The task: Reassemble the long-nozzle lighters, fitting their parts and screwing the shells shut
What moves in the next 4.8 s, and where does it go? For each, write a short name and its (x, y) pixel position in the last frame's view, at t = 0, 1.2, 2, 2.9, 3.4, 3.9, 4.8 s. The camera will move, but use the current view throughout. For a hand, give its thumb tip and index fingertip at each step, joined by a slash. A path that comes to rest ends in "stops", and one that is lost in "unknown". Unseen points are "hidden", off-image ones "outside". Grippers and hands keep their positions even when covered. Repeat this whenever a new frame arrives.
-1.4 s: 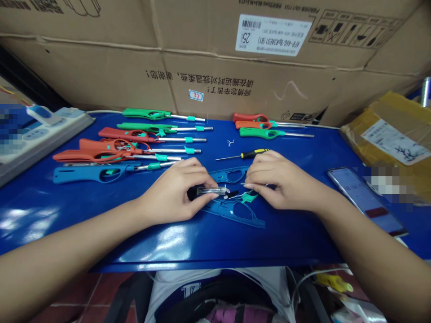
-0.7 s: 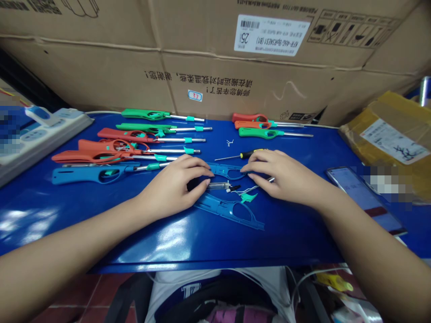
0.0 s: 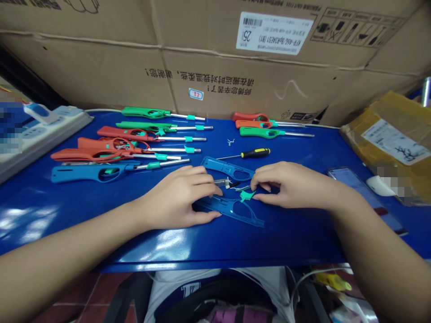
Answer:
clear lighter fuel tank: (217, 183) (217, 183) (217, 183) (212, 182) (214, 178) (211, 175) (214, 174)
blue lighter shell half: (228, 208) (225, 201) stops
green lighter trigger: (246, 196) (234, 197) stops
metal nozzle with wired igniter: (264, 185) (264, 185) (264, 185) (271, 177) (271, 177) (267, 170) (269, 190)
left hand: (219, 214)/(221, 199) (221, 209)/(221, 196) (223, 209)/(222, 196) (214, 184)/(213, 180) (213, 181)/(211, 178) (210, 181)/(208, 176) (218, 204)/(220, 190)
right hand: (259, 196)/(255, 195) (251, 202)/(251, 210) (249, 201)/(251, 210) (259, 179)/(256, 177) (266, 182)/(262, 178) (265, 175)/(264, 171) (260, 196)/(264, 193)

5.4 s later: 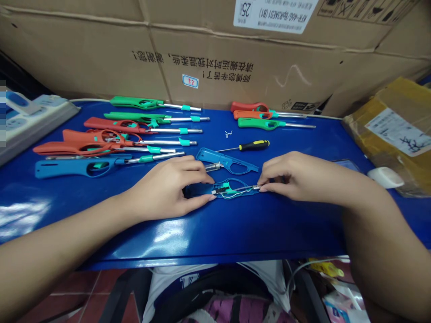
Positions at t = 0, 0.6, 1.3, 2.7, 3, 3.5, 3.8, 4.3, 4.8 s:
metal nozzle with wired igniter: (264, 187) (261, 185) (259, 183) (259, 182) (257, 181) (266, 217) (264, 195) (257, 190) (244, 193)
left hand: (213, 195)/(214, 187) (212, 193)/(212, 185) (213, 193)/(214, 184) (212, 193)/(215, 183) (212, 193)/(214, 185) (213, 193)/(215, 183) (212, 192)/(213, 183) (207, 195)/(230, 178) (221, 199)/(227, 193)
right hand: (265, 188)/(260, 193) (259, 184)/(259, 193) (256, 184)/(258, 190) (255, 181)/(255, 188) (255, 179)/(258, 186) (261, 224)/(267, 205) (257, 201)/(262, 204) (248, 195)/(253, 195) (234, 198)/(237, 199)

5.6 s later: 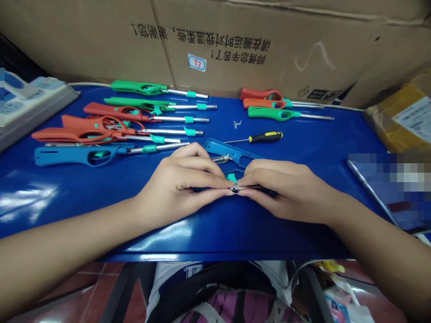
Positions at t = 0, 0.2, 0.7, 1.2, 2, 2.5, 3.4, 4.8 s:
green lighter trigger: (232, 178) (232, 178) (232, 178) (232, 178) (232, 178) (232, 178) (235, 180) (240, 186)
metal nozzle with wired igniter: (253, 188) (250, 186) (261, 183) (273, 179) (272, 183) (266, 182) (264, 184) (267, 186)
left hand: (229, 192)/(235, 188) (231, 193)/(235, 183) (229, 195)/(234, 165) (221, 183)/(229, 161) (222, 184)/(224, 175) (223, 186)/(224, 174) (219, 183)/(221, 178) (223, 178)/(226, 176)
right hand: (243, 192)/(240, 192) (244, 190)/(241, 191) (260, 186)/(255, 186) (269, 186)/(272, 182) (272, 183)/(272, 192) (273, 180)/(282, 193) (240, 189)/(233, 177) (241, 190)/(231, 182)

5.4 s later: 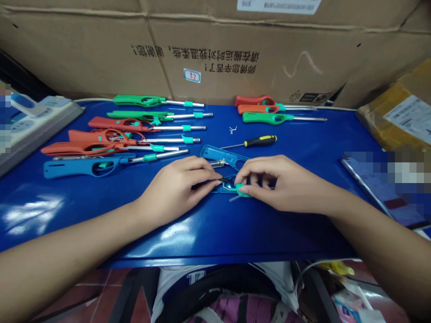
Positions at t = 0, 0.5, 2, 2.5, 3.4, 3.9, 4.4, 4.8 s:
green lighter trigger: (241, 189) (242, 188) (239, 179) (240, 176) (238, 184) (238, 184) (235, 185) (235, 187)
right hand: (242, 191)/(237, 189) (238, 184)/(232, 184) (237, 175)/(234, 174) (238, 171)/(235, 172) (238, 179)/(236, 179) (239, 187)/(242, 184) (236, 181)/(243, 188) (241, 194)/(243, 192)

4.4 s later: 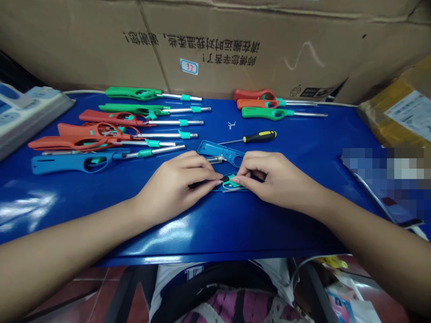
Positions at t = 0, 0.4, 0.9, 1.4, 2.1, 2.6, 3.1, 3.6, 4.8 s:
left hand: (219, 183)/(224, 180) (220, 183)/(225, 181) (219, 182)/(225, 180) (222, 182)/(225, 181) (222, 181)/(225, 177) (223, 182)/(226, 179) (223, 182)/(227, 178) (222, 182)/(228, 180) (225, 198)/(235, 185)
right hand: (234, 178)/(241, 184) (239, 191)/(241, 188) (245, 184)/(249, 190) (248, 188)/(254, 195) (244, 185)/(252, 192) (245, 186)/(251, 191) (244, 186)/(253, 193) (242, 187)/(249, 193) (252, 186)/(261, 193)

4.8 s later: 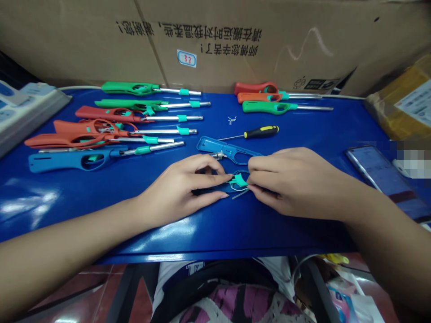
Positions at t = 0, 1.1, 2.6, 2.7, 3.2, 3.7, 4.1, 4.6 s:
left hand: (225, 195)/(236, 182) (225, 190)/(240, 172) (225, 193)/(234, 175) (225, 193)/(234, 178) (225, 192)/(235, 178) stops
right hand: (253, 183)/(262, 190) (257, 175)/(266, 183) (258, 181)/(267, 187) (257, 181)/(266, 187) (258, 183)/(267, 191) (258, 185)/(266, 193) (260, 183)/(267, 195) (253, 176)/(267, 179)

